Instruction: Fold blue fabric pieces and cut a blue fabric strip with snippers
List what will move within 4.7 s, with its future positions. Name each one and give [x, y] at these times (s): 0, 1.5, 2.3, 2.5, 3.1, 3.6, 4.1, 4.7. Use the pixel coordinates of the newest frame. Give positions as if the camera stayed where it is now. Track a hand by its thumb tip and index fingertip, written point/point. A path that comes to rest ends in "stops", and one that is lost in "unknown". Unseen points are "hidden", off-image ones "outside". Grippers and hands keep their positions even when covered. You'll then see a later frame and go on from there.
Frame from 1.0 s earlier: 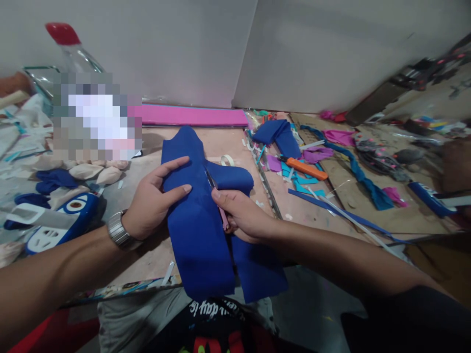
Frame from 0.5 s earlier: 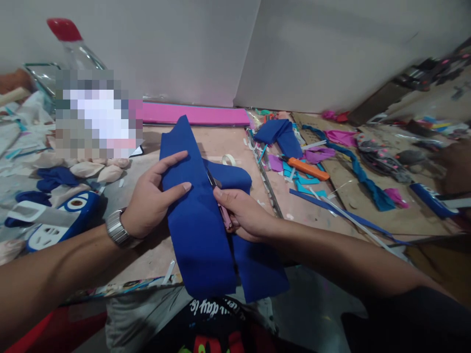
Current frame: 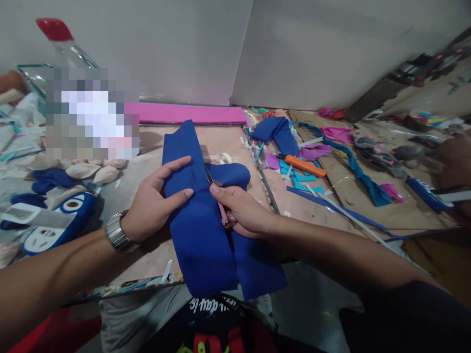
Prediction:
wide blue fabric strip: [197, 216] [198, 215] [199, 216] [199, 216] [193, 211] [189, 210] [190, 213] [187, 209]
pink-handled snippers: [218, 198] [218, 197] [219, 197] [218, 197] [217, 194] [211, 188] [200, 176] [204, 184]
left hand: [195, 189]/[189, 157] [197, 191]/[190, 157] [200, 194]/[193, 160] [201, 194]/[193, 159] [188, 179]/[181, 146] [180, 173]/[170, 140] [176, 170]/[166, 138] [180, 176]/[166, 138]
right hand: [209, 181]/[222, 215] [210, 179]/[218, 209] [210, 177]/[213, 203] [210, 178]/[213, 202] [208, 179]/[216, 205] [201, 170]/[211, 197] [191, 161]/[201, 183] [195, 175]/[201, 186]

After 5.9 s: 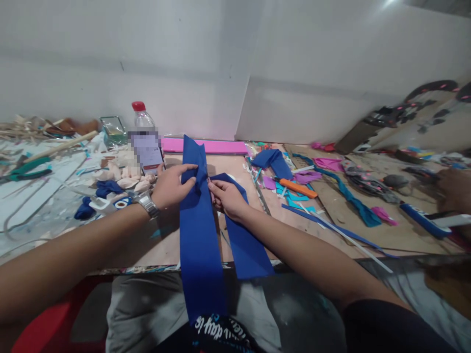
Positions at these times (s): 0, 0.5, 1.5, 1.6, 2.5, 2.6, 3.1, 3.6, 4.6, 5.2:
left hand: [195, 178]/[199, 168] [195, 177]/[198, 167] [194, 175]/[192, 156] stops

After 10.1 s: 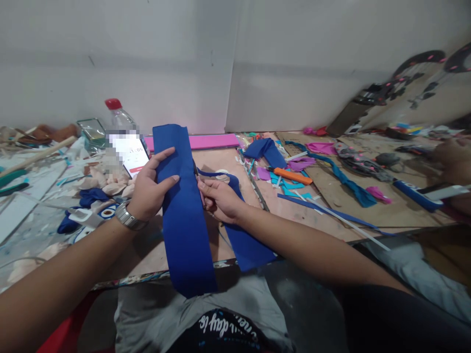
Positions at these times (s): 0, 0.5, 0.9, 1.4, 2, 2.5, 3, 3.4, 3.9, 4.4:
left hand: [181, 176]/[174, 149] [188, 182]/[182, 155] [189, 182]/[183, 155] [188, 181]/[182, 155] [186, 180]/[182, 154] [180, 173]/[176, 153] [174, 169]/[165, 146] [183, 178]/[174, 150] [185, 180]/[178, 154] [186, 182]/[180, 155]
right hand: [196, 181]/[203, 196] [200, 175]/[206, 191] [200, 175]/[205, 191] [198, 176]/[204, 190] [198, 176]/[203, 188] [195, 179]/[199, 192] [190, 189]/[196, 199] [194, 182]/[197, 192] [198, 178]/[204, 192] [196, 178]/[202, 193]

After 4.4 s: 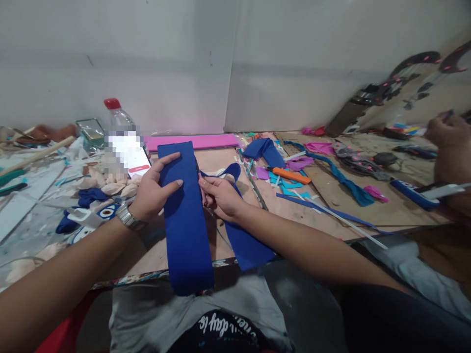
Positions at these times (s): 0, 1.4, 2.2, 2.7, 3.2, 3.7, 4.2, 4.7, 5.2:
pink-handled snippers: [202, 182] [200, 183] [202, 181] [204, 180] [203, 180] [205, 177] [206, 178] [207, 176] [209, 175]
left hand: [185, 181]/[179, 154] [182, 179]/[176, 152] [185, 181]/[180, 154] [187, 182]/[181, 155] [187, 182]/[181, 155] [188, 183]/[184, 158] [189, 184]/[185, 159] [191, 188]/[188, 162] [192, 190]/[190, 164]
right hand: [195, 177]/[201, 192] [195, 177]/[199, 190] [198, 174]/[202, 188] [198, 175]/[204, 190] [198, 175]/[202, 188] [201, 172]/[204, 186] [201, 173]/[204, 185] [203, 170]/[207, 184] [205, 168]/[209, 182]

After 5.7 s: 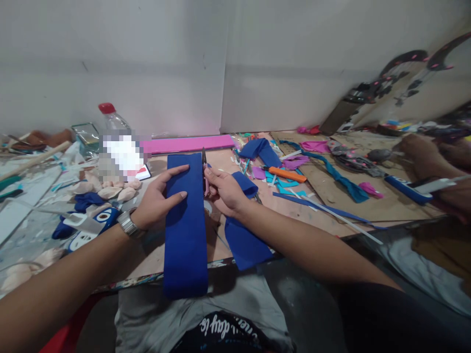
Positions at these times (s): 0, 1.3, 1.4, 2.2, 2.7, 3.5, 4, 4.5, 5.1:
wide blue fabric strip: [185, 222] [179, 131] [178, 128] [183, 150] stops
tapered blue fabric strip: [241, 207] [241, 207] [241, 207] [238, 198] [215, 183] [171, 184] [159, 188] [142, 197] [131, 206]
pink-handled snippers: [206, 173] [208, 139] [208, 137] [221, 157] [222, 161] [224, 168] stops
left hand: [189, 192]/[187, 167] [170, 167]/[183, 172] [187, 182]/[191, 182] [203, 203]/[203, 208] [143, 162]/[141, 161] [77, 159]/[69, 161] unknown

